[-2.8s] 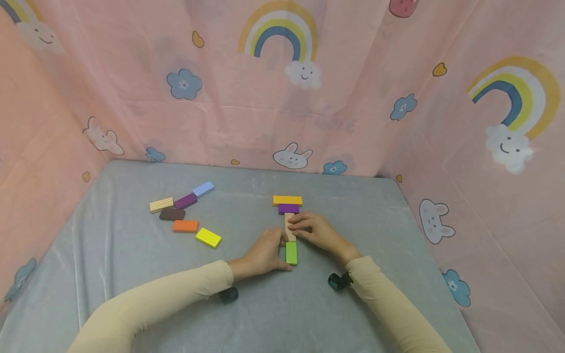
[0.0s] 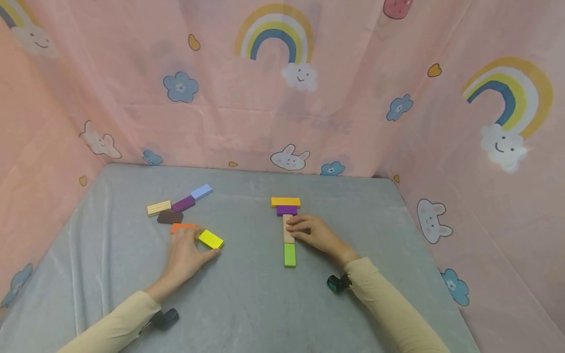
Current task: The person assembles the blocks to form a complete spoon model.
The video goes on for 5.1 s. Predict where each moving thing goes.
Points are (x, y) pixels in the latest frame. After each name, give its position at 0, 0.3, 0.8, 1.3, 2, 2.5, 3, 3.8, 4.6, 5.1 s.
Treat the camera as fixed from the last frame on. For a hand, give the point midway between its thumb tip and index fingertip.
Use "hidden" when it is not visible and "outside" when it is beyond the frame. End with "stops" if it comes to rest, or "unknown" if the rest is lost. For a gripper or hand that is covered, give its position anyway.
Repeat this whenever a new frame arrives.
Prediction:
yellow block: (211, 239) (219, 236) (247, 237) (270, 251) (291, 280) stops
left hand: (220, 239) (228, 237) (257, 238) (280, 250) (301, 279) (300, 281) (301, 279) (301, 278) (301, 278) (277, 238)

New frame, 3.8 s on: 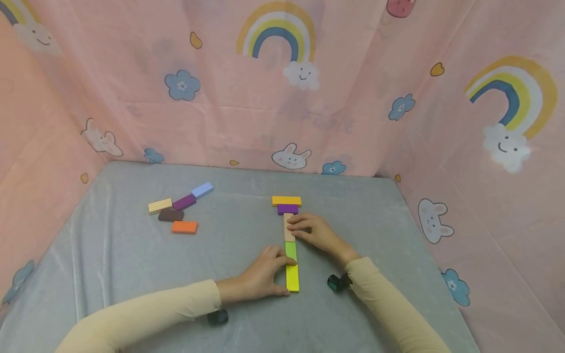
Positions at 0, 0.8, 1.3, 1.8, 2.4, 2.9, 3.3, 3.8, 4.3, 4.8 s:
left hand: (302, 278) (302, 277) (278, 237) (229, 204) (184, 195) (174, 205) (174, 208) (172, 209) (172, 209) (170, 202)

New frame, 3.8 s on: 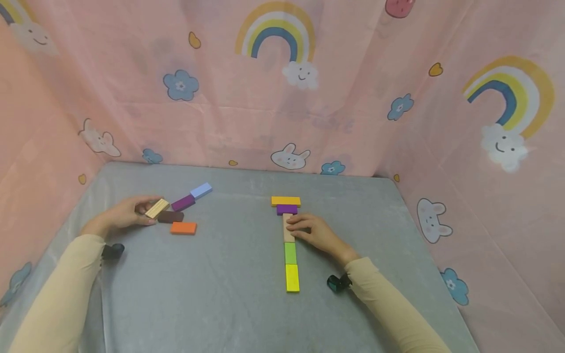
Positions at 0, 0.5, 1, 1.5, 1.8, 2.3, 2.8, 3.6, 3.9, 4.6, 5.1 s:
striped wooden block: (157, 208) (156, 209) (156, 201) (178, 192) (193, 190) (217, 186) (237, 188) (260, 186) (266, 185) stops
left hand: (171, 210) (171, 210) (168, 202) (189, 194) (202, 191) (226, 187) (246, 190) (268, 188) (274, 188) stops

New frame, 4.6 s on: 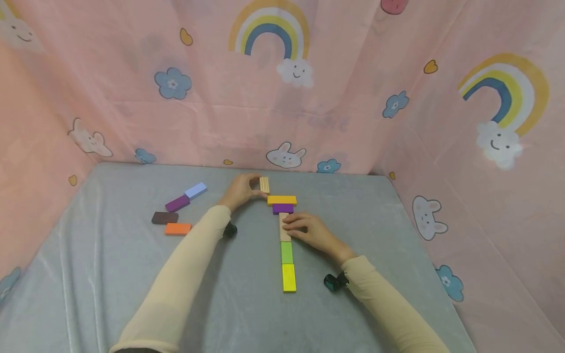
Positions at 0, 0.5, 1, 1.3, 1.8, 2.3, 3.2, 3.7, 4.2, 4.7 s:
left hand: (273, 186) (274, 188) (274, 189) (273, 190) (272, 190) (272, 190) (225, 180) (198, 189) stops

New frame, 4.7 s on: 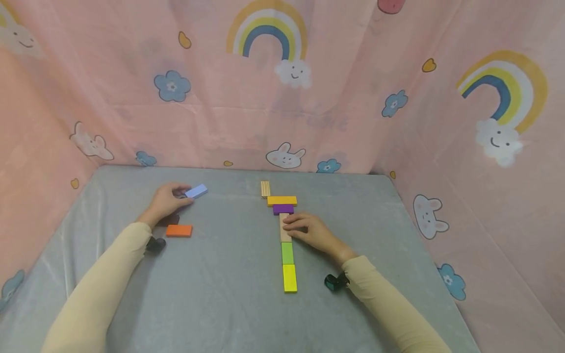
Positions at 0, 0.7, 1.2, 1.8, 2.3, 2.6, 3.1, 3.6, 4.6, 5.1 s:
light blue block: (196, 191) (196, 191) (199, 189) (228, 182) (254, 181) (267, 183) (277, 188) (279, 190) stops
left hand: (201, 194) (200, 196) (202, 192) (231, 185) (257, 184) (270, 185) (280, 189) (282, 190) stops

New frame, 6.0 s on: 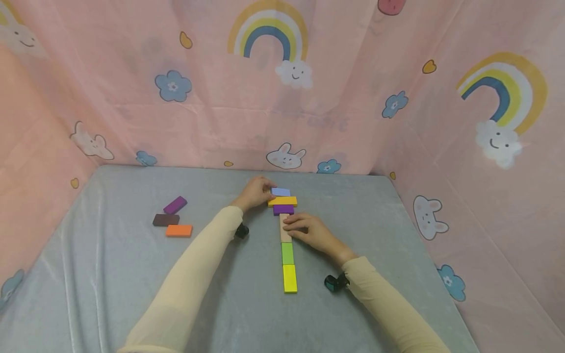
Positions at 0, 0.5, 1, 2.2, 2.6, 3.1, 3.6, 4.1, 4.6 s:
left hand: (284, 192) (284, 192) (274, 186) (186, 197) (183, 204) stops

